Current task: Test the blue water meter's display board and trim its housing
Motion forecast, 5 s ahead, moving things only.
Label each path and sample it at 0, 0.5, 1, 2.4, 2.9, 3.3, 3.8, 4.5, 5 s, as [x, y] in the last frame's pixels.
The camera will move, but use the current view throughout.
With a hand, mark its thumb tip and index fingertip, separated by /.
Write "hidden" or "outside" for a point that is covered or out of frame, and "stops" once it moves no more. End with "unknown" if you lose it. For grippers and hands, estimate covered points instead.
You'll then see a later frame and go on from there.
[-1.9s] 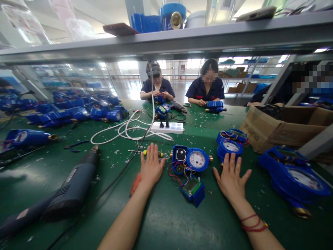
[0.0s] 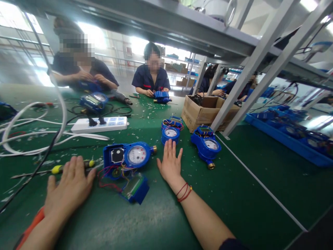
left hand: [93, 171]/[81, 159] [72, 175]/[72, 163] [82, 181]/[76, 167] [124, 186]/[123, 185] [120, 187]/[120, 187] [123, 191]/[119, 187] [122, 189]/[117, 189] [121, 189]/[117, 189] unknown
right hand: [160, 159]/[167, 142] [163, 153]/[161, 145] [136, 182]/[140, 166] [131, 198]/[142, 171] [127, 202]/[138, 172] [127, 202]/[135, 173] [126, 202]/[135, 174] unknown

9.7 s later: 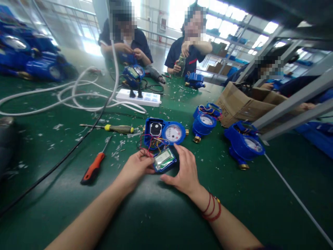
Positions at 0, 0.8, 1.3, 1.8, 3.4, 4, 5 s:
right hand: [161, 173]/[176, 145] [195, 145]/[209, 131] [159, 180]/[172, 150] [162, 176]/[172, 151] [162, 176]/[168, 156] [159, 179]/[166, 157] [158, 180]/[167, 156]

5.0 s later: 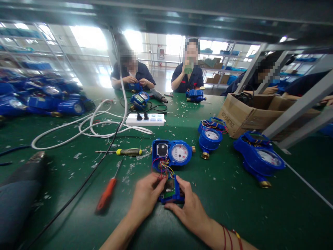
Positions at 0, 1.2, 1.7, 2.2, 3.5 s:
left hand: [165, 180]/[167, 183] [164, 181]/[166, 182] [163, 180]/[164, 181] [164, 175]/[162, 177] [162, 174]/[161, 182]
right hand: [170, 206]/[176, 178] [170, 205]/[175, 178] [169, 205]/[174, 177] [169, 203]/[175, 171] [178, 204]/[177, 175]

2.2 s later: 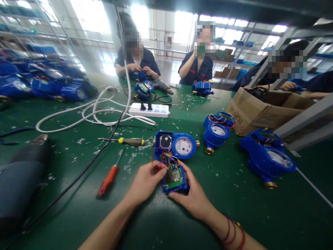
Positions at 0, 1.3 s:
right hand: [170, 195]/[178, 164] [180, 197]/[180, 168]

